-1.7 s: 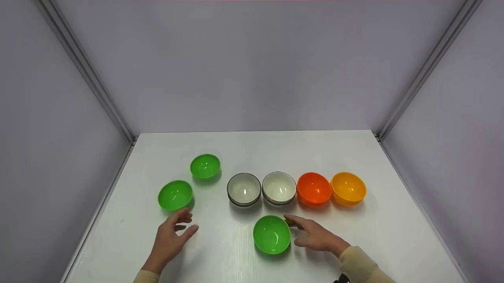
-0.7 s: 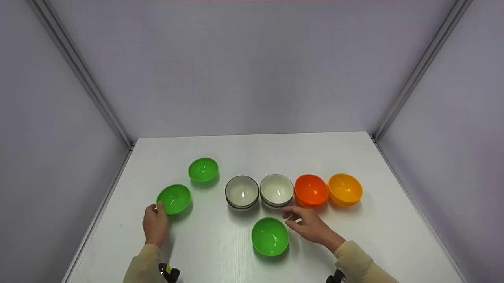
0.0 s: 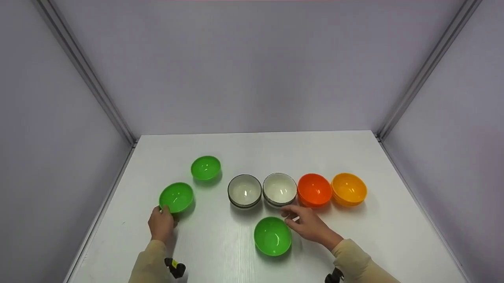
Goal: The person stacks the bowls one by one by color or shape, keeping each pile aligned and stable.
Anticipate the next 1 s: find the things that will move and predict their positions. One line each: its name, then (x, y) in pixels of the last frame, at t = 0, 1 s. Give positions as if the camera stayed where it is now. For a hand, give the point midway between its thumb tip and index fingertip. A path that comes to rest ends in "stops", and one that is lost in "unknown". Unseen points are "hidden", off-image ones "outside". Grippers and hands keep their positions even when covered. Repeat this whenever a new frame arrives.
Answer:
green plastic bowl: (176, 198) (201, 196)
left hand: (161, 206) (186, 199)

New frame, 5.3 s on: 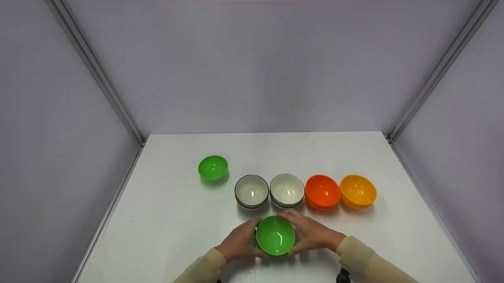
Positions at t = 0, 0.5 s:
left hand: (264, 238) (252, 238)

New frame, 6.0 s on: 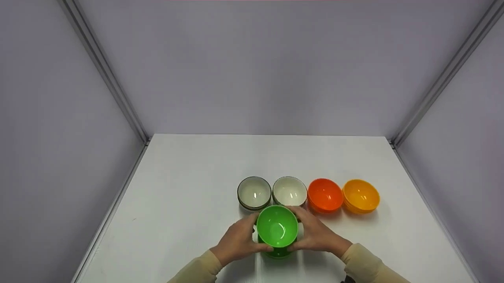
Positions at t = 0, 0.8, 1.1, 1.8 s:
green plastic bowl: (277, 226) (277, 235) stops
right hand: (283, 229) (284, 237) stops

